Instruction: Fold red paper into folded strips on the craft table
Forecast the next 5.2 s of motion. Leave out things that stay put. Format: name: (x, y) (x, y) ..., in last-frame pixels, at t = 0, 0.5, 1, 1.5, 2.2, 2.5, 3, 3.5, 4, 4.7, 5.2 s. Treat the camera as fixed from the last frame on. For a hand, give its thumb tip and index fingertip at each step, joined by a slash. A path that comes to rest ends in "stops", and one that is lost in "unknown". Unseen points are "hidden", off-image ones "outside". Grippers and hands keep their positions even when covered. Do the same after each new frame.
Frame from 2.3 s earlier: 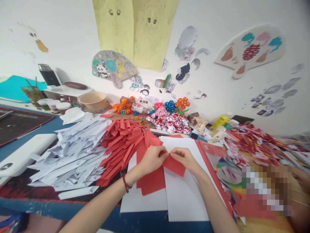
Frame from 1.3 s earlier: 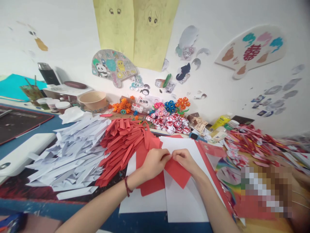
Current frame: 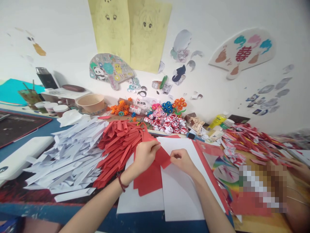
small red paper piece: (163, 157) (164, 152) (166, 150) (166, 159) (170, 161) (175, 155) (172, 160) (163, 155) (170, 168) (162, 156) (164, 148)
left hand: (159, 146)/(158, 152) (156, 141)/(156, 145) (159, 143)/(160, 144) (163, 155)/(165, 157) (164, 157)/(161, 160) (162, 157)/(160, 162) (167, 153)/(167, 157) (159, 147)/(158, 151) (164, 155)/(162, 160) (158, 145)/(156, 153) (156, 141)/(156, 145)
right hand: (172, 159)/(172, 163) (175, 157)/(176, 161) (171, 150)/(169, 151) (166, 155)/(169, 161) (172, 149)/(177, 159) (184, 144)/(188, 154) (175, 146)/(178, 153) (169, 153)/(168, 155) (168, 157)/(170, 162) (173, 159)/(174, 162) (166, 156)/(166, 156)

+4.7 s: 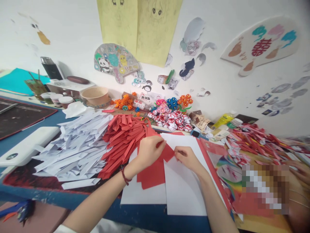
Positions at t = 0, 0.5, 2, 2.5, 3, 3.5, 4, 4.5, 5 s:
small red paper piece: (167, 152) (169, 144) (175, 148) (173, 148) (172, 159) (169, 165) (170, 169) stops
left hand: (163, 141)/(160, 149) (161, 136)/(161, 141) (176, 156)/(179, 143) (170, 146)/(172, 145) (173, 148)/(168, 152) (173, 148)/(173, 150) stops
right hand: (177, 155)/(178, 159) (171, 153)/(171, 152) (175, 151)/(175, 150) (180, 143)/(179, 145) (177, 148)/(176, 151) (176, 150)/(174, 153) (174, 152)/(173, 156) (174, 151)/(173, 155) (175, 150)/(174, 153)

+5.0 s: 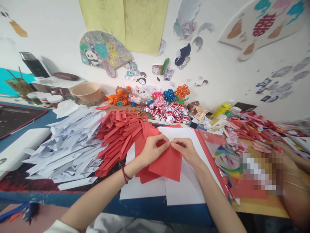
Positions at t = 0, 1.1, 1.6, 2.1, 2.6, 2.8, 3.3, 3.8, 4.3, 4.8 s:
small red paper piece: (167, 162) (167, 148) (167, 144) (165, 137) (167, 137) (167, 136) (167, 134) (169, 136) (170, 136) (184, 131)
left hand: (169, 143)/(170, 145) (164, 137)/(163, 138) (162, 135)/(157, 140) (158, 131)/(150, 138) (161, 134)/(156, 139) (161, 134)/(155, 139) (163, 139)/(161, 141) (164, 137)/(163, 139) (164, 137)/(163, 139) (160, 134)/(156, 139)
right hand: (172, 144)/(170, 147) (176, 141)/(175, 144) (175, 140)/(175, 144) (174, 140)/(173, 145) (176, 138)/(174, 144) (176, 138)/(175, 146) (175, 138)/(175, 146) (177, 139)/(177, 148) (177, 138)/(176, 147) (181, 135)/(180, 144)

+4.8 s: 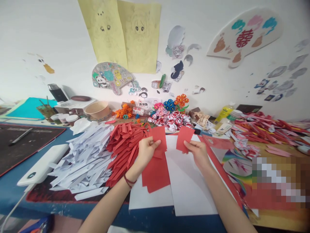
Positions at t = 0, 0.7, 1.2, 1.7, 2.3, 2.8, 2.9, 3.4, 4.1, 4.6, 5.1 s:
small red paper piece: (185, 138) (170, 145) (162, 146) (156, 136) (158, 141) (157, 148) (157, 148) (158, 145) (166, 143) (170, 133) (172, 134)
red paper half piece: (159, 138) (163, 148) (154, 150) stops
left hand: (163, 142)/(159, 147) (168, 149)/(166, 141) unknown
right hand: (183, 142)/(183, 151) (174, 148)/(178, 159) (166, 146)/(170, 155) (160, 138)/(165, 145) (160, 143)/(164, 150) (165, 142)/(163, 139) (164, 145)/(162, 140) (161, 151)/(160, 139) (160, 147)/(160, 143) (170, 137)/(174, 142) (173, 135)/(176, 140)

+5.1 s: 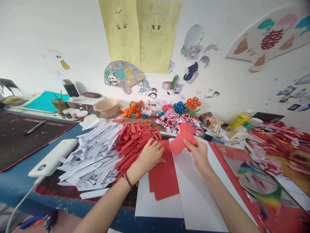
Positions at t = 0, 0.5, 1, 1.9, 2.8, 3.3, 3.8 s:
small red paper piece: (183, 138) (186, 138) (186, 139) (184, 140) (182, 136) (172, 135) (169, 146)
red paper half piece: (166, 148) (168, 148) (167, 154) (167, 152) (165, 145) (165, 145) (167, 147)
left hand: (166, 162)/(162, 152) (166, 146)/(165, 149) (161, 149)/(161, 144) (169, 158)/(164, 150) (167, 150)/(167, 139) (165, 151)/(163, 140) unknown
right hand: (185, 140)/(188, 145) (188, 139)/(190, 144) (188, 139)/(190, 144) (186, 139)/(189, 144) (183, 140)/(183, 141) (176, 145)/(172, 143) (172, 154)/(168, 141)

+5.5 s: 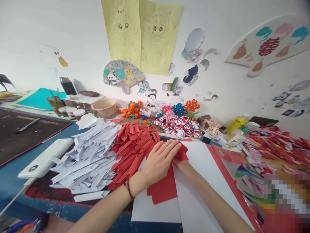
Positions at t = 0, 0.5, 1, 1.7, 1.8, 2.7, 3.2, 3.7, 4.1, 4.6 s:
small red paper piece: (180, 152) (177, 155) (173, 153) (182, 146) (181, 147) (181, 148) (183, 151) (183, 151) (183, 153) (184, 154)
left hand: (166, 158)/(181, 146) (167, 157)/(179, 146) (173, 157)/(175, 144) (170, 171)/(170, 172) (169, 170)/(169, 171) stops

